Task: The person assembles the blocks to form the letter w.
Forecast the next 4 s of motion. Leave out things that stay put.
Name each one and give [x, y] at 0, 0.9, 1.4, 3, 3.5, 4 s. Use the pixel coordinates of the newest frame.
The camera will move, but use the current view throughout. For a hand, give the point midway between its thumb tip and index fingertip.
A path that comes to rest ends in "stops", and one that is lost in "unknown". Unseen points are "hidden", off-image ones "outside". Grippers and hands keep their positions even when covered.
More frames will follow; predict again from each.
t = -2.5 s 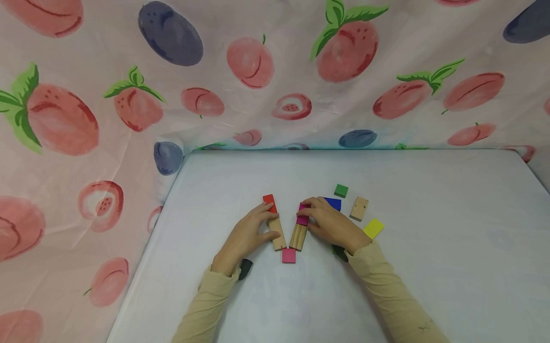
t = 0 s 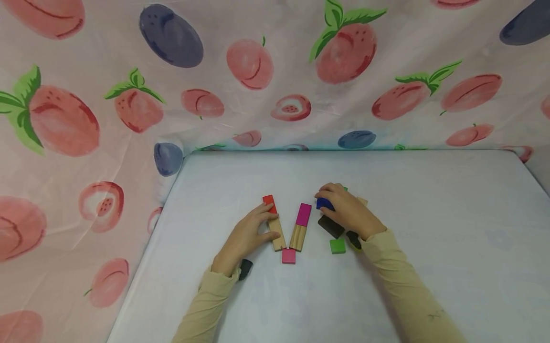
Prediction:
dark green square block: [345, 188] [341, 191] [338, 192] [340, 191] [338, 191] [333, 190]
right hand: [319, 204] [328, 197] [333, 194] [340, 190] [339, 190] [333, 189]

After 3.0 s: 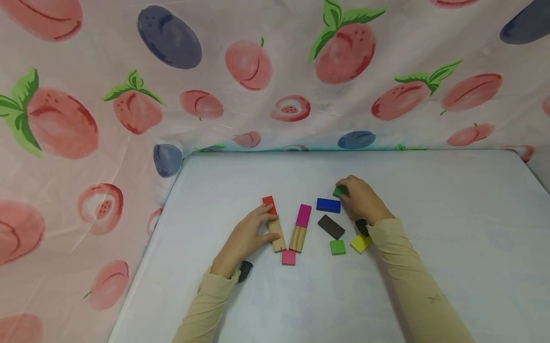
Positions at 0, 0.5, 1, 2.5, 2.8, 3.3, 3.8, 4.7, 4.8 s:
dark green square block: [339, 191] [338, 192] [333, 191] [312, 194] [313, 195] [315, 199] stops
right hand: [340, 191] [339, 190] [333, 190] [312, 194] [314, 196] [315, 199] stops

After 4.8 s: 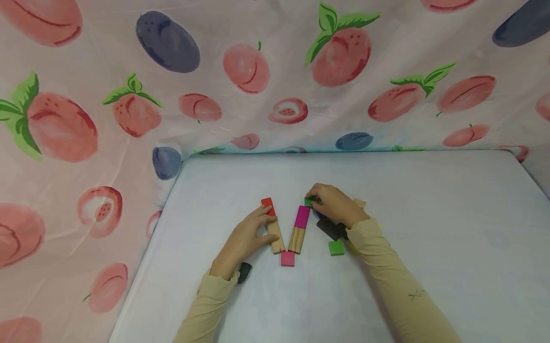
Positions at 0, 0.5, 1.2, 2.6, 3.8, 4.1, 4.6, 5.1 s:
left hand: [279, 228] [279, 229] [283, 224] [307, 232] [305, 234] unknown
right hand: [310, 201] [311, 201] [318, 202] [325, 208] [329, 212] [329, 213] [326, 210] [325, 210]

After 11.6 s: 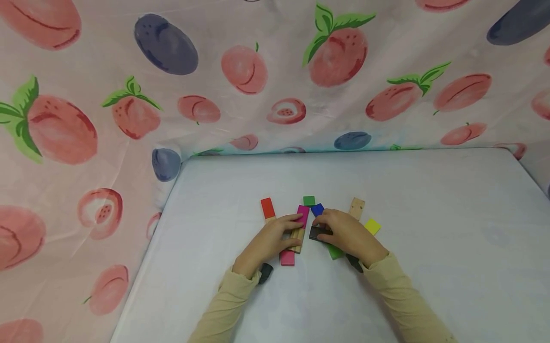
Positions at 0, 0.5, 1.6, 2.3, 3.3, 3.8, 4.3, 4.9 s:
dark brown rectangular block: [321, 234] [323, 237] [333, 239] stops
right hand: [318, 234] [319, 236] [330, 238] [336, 236] [334, 234] stops

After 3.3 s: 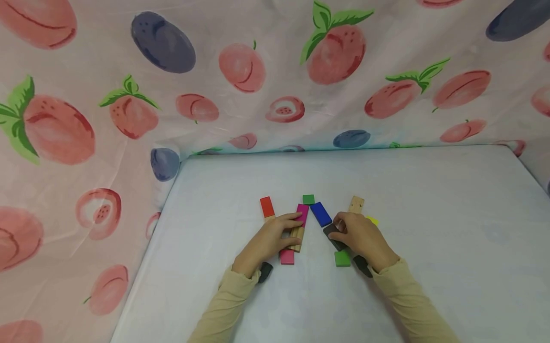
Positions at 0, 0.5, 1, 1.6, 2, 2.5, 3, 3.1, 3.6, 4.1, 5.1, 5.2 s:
right hand: [334, 232] [333, 231] [332, 230] [331, 230] [334, 227] [339, 232] [343, 240] [343, 242] [343, 251] [340, 259] [347, 257] [347, 257]

